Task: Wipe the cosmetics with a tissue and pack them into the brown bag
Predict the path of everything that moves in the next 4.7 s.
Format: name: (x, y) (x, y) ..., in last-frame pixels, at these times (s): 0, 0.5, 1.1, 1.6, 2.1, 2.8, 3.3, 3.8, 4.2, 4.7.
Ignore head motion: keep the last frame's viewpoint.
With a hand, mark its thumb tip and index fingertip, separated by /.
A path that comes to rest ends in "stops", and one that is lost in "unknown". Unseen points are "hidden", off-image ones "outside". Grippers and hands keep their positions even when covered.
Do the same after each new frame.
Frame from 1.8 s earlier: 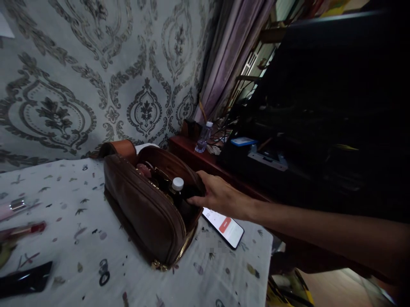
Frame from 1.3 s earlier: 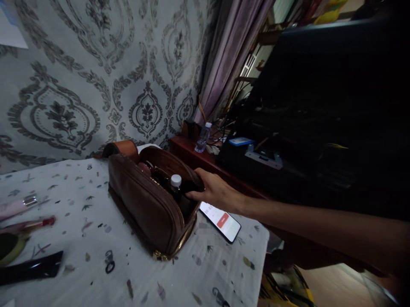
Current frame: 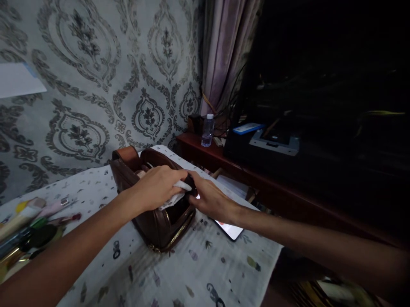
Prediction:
brown leather cosmetics bag: (157, 209) (156, 208) (158, 203) (154, 200) stops
white tissue: (173, 198) (174, 199) (171, 214) (168, 199) (85, 279) outside outside outside outside hidden
black cosmetic tube: (58, 248) (58, 248) (58, 248) (58, 248) (58, 248) (35, 266) (40, 264) (42, 261) (44, 259) (38, 265)
left hand: (180, 187)/(183, 185) (175, 186)/(178, 186) (165, 202)/(172, 210) (168, 185)/(180, 194) (81, 261)/(100, 253) outside outside outside/(45, 302) outside outside
right hand: (190, 196)/(180, 176) (192, 196)/(184, 167) (186, 196)/(184, 182) (188, 194)/(187, 174) (165, 193)/(157, 196) (69, 257)/(64, 246) (67, 262)/(63, 249) (61, 260)/(67, 249) (62, 252)/(65, 246) (58, 252)/(60, 252)

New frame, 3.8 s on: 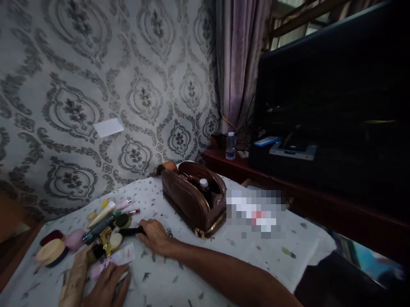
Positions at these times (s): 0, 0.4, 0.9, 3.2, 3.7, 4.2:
white tissue: (125, 280) (123, 277) hidden hidden (133, 255) (126, 251)
black cosmetic tube: (131, 231) (131, 230) (130, 231) (140, 227) (138, 232) hidden
left hand: (123, 280)/(125, 268) (124, 271)/(126, 269) (122, 276)/(124, 274) unknown
right hand: (136, 236)/(138, 230) (136, 231)/(136, 229) (135, 230)/(135, 231) (138, 229)/(137, 230) (132, 223)/(129, 234) unknown

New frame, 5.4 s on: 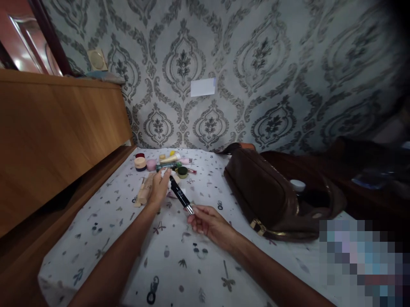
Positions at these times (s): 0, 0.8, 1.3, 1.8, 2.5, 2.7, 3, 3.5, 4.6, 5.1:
white tissue: (166, 177) (188, 188) (204, 197) (194, 198) (199, 199) (200, 199) (203, 199) (183, 181) (186, 196) (199, 202)
black cosmetic tube: (181, 195) (185, 194) (203, 176) (190, 184) (189, 191) (193, 188) (197, 184) (191, 194) (193, 192) (200, 188)
right hand: (191, 207)/(188, 212) (195, 211)/(196, 213) (208, 199)/(207, 201) (199, 208)/(200, 209) (196, 209)/(198, 212) (199, 208)/(202, 211) (207, 207)/(211, 210) (202, 216)/(205, 216) (200, 212)/(204, 214) (204, 213)/(210, 215)

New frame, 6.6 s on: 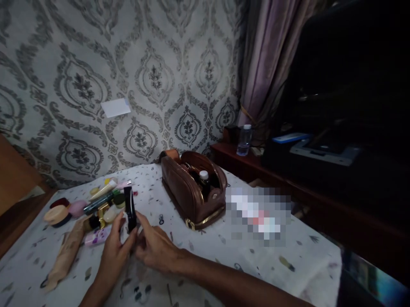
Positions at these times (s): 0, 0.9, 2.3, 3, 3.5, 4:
white tissue: (124, 229) (193, 196) (191, 199) (191, 207) (160, 256) hidden
black cosmetic tube: (130, 209) (227, 149) hidden hidden hidden hidden
left hand: (134, 225)/(126, 208) (198, 193)/(199, 182) (194, 196)/(196, 183) (191, 206)/(198, 185) (161, 257)/(169, 237) unknown
right hand: (136, 248)/(131, 213) (235, 144)/(226, 143) (184, 164)/(180, 164) (189, 154)/(187, 158) (219, 197)/(211, 199) (225, 204)/(209, 203)

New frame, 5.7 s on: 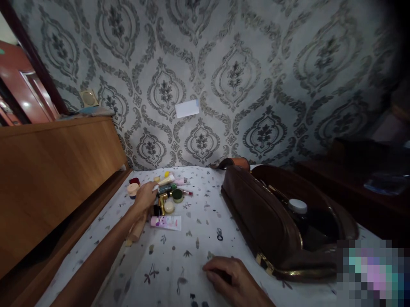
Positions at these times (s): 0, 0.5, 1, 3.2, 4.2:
white tissue: (156, 188) hidden hidden hidden (189, 256)
small jar with yellow lid: (167, 175) hidden hidden (205, 244) (203, 239)
cream cosmetic tube: (165, 181) (165, 181) (168, 194) (153, 214) (153, 214)
pale pink tube with silver cap: (180, 182) (180, 182) (183, 196) (179, 205) (179, 205)

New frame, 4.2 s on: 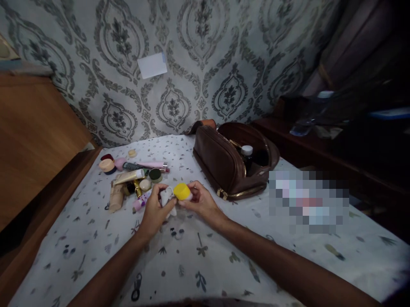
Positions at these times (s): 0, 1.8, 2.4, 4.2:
white tissue: (168, 202) (175, 222) (170, 218) (205, 222)
small jar with yellow lid: (182, 193) (179, 204) (179, 202) (231, 170)
left hand: (174, 197)/(168, 188) (172, 194)/(176, 202) (167, 191)/(173, 193) (222, 196)/(225, 193)
right hand: (179, 203)/(187, 190) (181, 212)/(179, 202) (176, 213)/(176, 197) (230, 183)/(231, 158)

